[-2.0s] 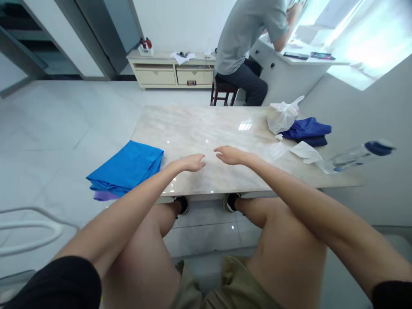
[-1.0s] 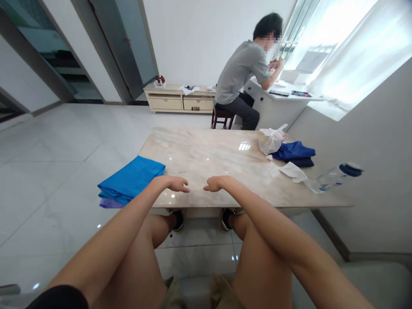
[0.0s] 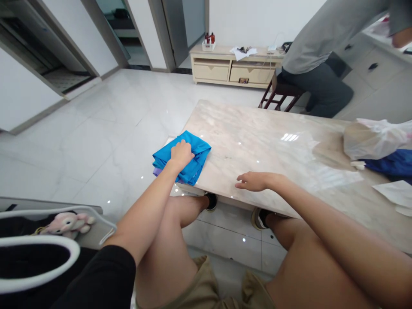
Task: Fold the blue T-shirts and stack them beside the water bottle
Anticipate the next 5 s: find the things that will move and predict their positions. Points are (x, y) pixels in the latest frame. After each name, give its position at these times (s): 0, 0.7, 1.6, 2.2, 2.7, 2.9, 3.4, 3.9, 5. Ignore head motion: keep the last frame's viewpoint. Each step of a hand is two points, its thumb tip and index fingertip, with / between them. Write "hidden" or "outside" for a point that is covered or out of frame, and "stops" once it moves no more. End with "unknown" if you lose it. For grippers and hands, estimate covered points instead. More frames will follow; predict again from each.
bright blue T-shirt with white logos: (183, 155) (184, 151) (287, 166) (270, 166) (264, 163) (269, 161) (258, 171) (272, 139) (264, 183)
left hand: (191, 154)/(190, 152) (193, 147)/(189, 146) (298, 161)/(296, 149) unknown
right hand: (236, 185)/(238, 183) (233, 178)/(235, 171) (286, 148)/(277, 159) (265, 143)/(263, 158) (260, 151)/(256, 158) (273, 149)/(268, 152) (299, 162)/(294, 161) (339, 140)/(335, 122) (305, 169)/(306, 176)

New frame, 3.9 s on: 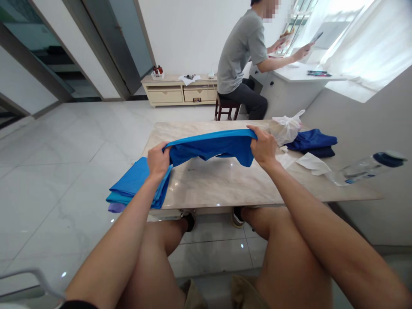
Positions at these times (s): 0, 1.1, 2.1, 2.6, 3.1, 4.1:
bright blue T-shirt with white logos: (210, 147) (219, 184) (218, 166) (214, 169) (220, 174) (229, 181)
left hand: (171, 143)/(172, 142) (184, 152)/(184, 153) (190, 151)/(189, 149) (200, 175)/(199, 166) (216, 196)/(207, 195) (206, 163)/(199, 166)
right hand: (254, 137)/(249, 125) (249, 163)/(251, 168) (243, 162)/(247, 158) (234, 177)/(243, 176) (244, 161)/(245, 162) (265, 147)/(260, 148)

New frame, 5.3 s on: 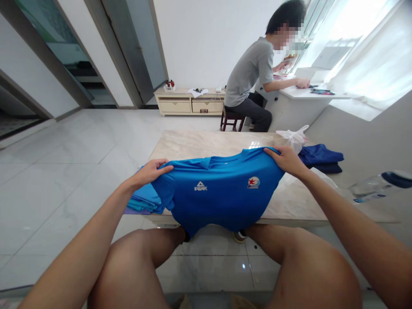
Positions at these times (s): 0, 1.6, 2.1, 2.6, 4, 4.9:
bright blue T-shirt with white logos: (221, 191) (220, 183) (221, 185) (222, 183) (216, 186) (214, 173)
left hand: (177, 168)/(171, 171) (189, 170)/(188, 165) (182, 164)/(174, 162) (179, 155)/(174, 154) (194, 138)/(190, 138) (185, 178)/(188, 179)
right hand: (263, 148)/(265, 156) (250, 172)/(248, 169) (264, 163)/(269, 166) unknown

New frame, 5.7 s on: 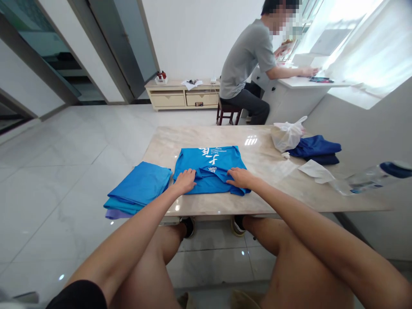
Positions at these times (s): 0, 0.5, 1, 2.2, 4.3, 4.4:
bright blue T-shirt with white logos: (210, 169) (209, 170) (211, 169) (212, 174) (212, 178) (212, 178)
left hand: (194, 183)/(195, 175) (192, 177)/(196, 176) (183, 192)/(186, 184) (180, 199)/(180, 193) (170, 202)/(172, 197) (170, 201)/(172, 196)
right hand: (226, 181)/(227, 176) (228, 178)/(227, 178) (241, 191)/(239, 189) (254, 196)/(255, 191) (255, 189)/(251, 188) (259, 197)/(253, 195)

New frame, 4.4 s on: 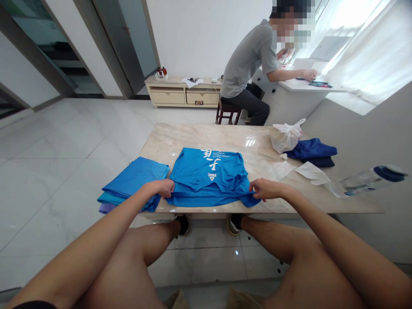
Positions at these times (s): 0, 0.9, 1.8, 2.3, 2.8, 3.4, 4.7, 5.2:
left hand: (167, 199)/(169, 193) (188, 187)/(192, 184) (229, 190)/(226, 190) (255, 197)/(251, 190) unknown
right hand: (257, 197)/(251, 195) (243, 190)/(239, 188) (258, 179)/(255, 180) (260, 179)/(255, 179) (239, 191)/(250, 195) (239, 201)/(240, 199) (236, 138)/(238, 139) (232, 184)/(238, 176)

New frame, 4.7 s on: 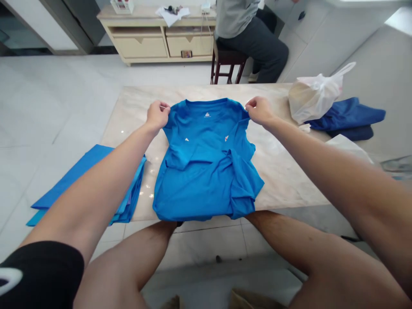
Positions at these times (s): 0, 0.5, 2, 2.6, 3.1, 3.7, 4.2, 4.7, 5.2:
bright blue T-shirt with white logos: (207, 161) (208, 166) (209, 171) (214, 185) (214, 187) (215, 188) (214, 189) (214, 190) (216, 193)
left hand: (171, 107)/(169, 108) (190, 186)/(182, 176) (165, 194)/(158, 193) (180, 179)/(177, 163) (190, 190)/(189, 179) (199, 174)/(195, 174) (170, 170)/(163, 177) (175, 173)/(167, 177) (177, 166)/(170, 177)
right hand: (240, 105)/(243, 106) (234, 174)/(242, 161) (254, 190)/(252, 185) (244, 176)/(237, 162) (240, 175)/(234, 173) (231, 163)/(230, 164) (246, 160)/(254, 154) (201, 186)/(204, 175) (199, 194)/(201, 193)

